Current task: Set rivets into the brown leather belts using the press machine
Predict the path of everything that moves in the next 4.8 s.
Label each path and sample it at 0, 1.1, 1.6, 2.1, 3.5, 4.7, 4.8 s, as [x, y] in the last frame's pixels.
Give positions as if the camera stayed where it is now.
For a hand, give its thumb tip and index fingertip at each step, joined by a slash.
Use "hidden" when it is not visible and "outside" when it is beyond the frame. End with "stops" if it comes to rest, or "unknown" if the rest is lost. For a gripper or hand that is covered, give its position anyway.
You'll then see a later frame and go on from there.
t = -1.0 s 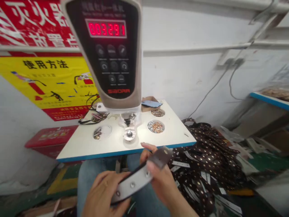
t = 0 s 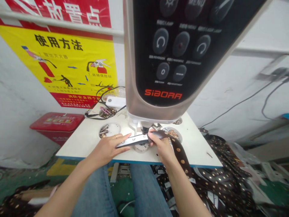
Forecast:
brown studded leather belt with white strip: [156, 136] [166, 198] [172, 202] [165, 189] [190, 207] [159, 139] [158, 137]
small copper-colored rivet: hidden hidden hidden [168, 132] outside hidden hidden
left hand: [129, 146]/[131, 136] [172, 203]/[161, 209] [177, 207]/[167, 214] [169, 192]/[162, 202] unknown
right hand: [149, 133]/[149, 133] [176, 202]/outside [178, 138]/[174, 138] [172, 131]/[169, 132] outside [153, 137]/[152, 136] [151, 134]/[150, 134]

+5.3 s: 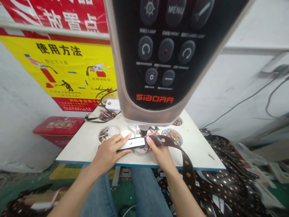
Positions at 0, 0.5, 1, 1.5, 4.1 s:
brown studded leather belt with white strip: [156, 141] [162, 158] [158, 140] [165, 149] [167, 146]
left hand: [130, 148]/[131, 134] [135, 165]/[137, 144] [128, 147]/[131, 133] [130, 160]/[132, 140] [140, 141]/[138, 138]
right hand: [148, 138]/[147, 138] [150, 150]/[153, 147] [148, 139]/[150, 138] [151, 144]/[152, 143] [174, 140]/[174, 142]

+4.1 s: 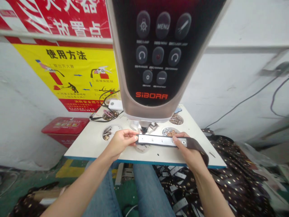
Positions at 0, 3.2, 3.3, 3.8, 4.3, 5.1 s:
brown studded leather belt with white strip: hidden [234, 173] [234, 184] [210, 215] [163, 191] [158, 136]
right hand: [174, 136]/[175, 139] [229, 180]/[225, 187] [224, 198]/[219, 205] outside [168, 180]/[161, 178] [153, 131]/[151, 134]

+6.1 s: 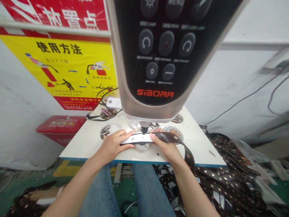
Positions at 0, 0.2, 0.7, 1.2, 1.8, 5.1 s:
brown studded leather belt with white strip: [160, 137] [159, 137] [166, 150] [158, 137] [157, 147] hidden
left hand: [132, 143]/[134, 130] [132, 145]/[134, 131] [136, 158]/[136, 136] [129, 144]/[132, 132] [124, 145]/[126, 141] unknown
right hand: [151, 134]/[151, 134] [151, 135]/[151, 135] [150, 143]/[150, 142] [149, 135]/[149, 135] [156, 143]/[159, 142] [195, 204]/[196, 207]

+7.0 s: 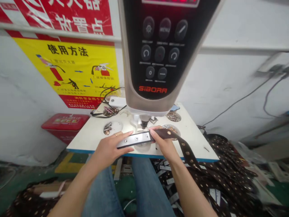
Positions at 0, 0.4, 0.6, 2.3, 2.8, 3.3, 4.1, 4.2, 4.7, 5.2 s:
brown studded leather belt with white strip: [159, 133] [155, 131] [155, 131] [162, 134] [168, 136] [157, 134] [155, 133] [156, 135] [161, 143] [161, 135]
left hand: [133, 148]/[131, 132] [128, 143]/[129, 130] [129, 142]/[129, 130] [137, 139]/[137, 128] [139, 146]/[138, 131] [132, 132]/[134, 127] [132, 133]/[133, 128] [133, 133]/[133, 129] [137, 138]/[138, 134] [140, 133]/[140, 130]
right hand: [151, 130]/[151, 132] [147, 129]/[146, 130] [147, 128]/[147, 129] [165, 128]/[164, 130] [173, 129]/[171, 130] [155, 131]/[153, 130] [154, 132]/[152, 131] [154, 132]/[152, 132] [162, 137]/[160, 136] [162, 132]/[160, 132]

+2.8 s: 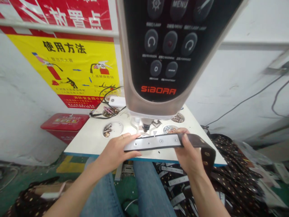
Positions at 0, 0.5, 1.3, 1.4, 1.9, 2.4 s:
brown studded leather belt with white strip: [172, 140] [159, 138] [157, 136] [158, 138] [163, 147] [163, 138]
left hand: [139, 151]/[139, 133] [132, 136]/[134, 129] [133, 136]/[133, 130] [133, 137]/[133, 131] [137, 143]/[138, 138] [141, 136]/[141, 132]
right hand: [178, 133]/[174, 134] [157, 134]/[155, 133] [156, 135]/[154, 134] [156, 135]/[154, 135] [165, 141]/[162, 140] [165, 135]/[163, 134]

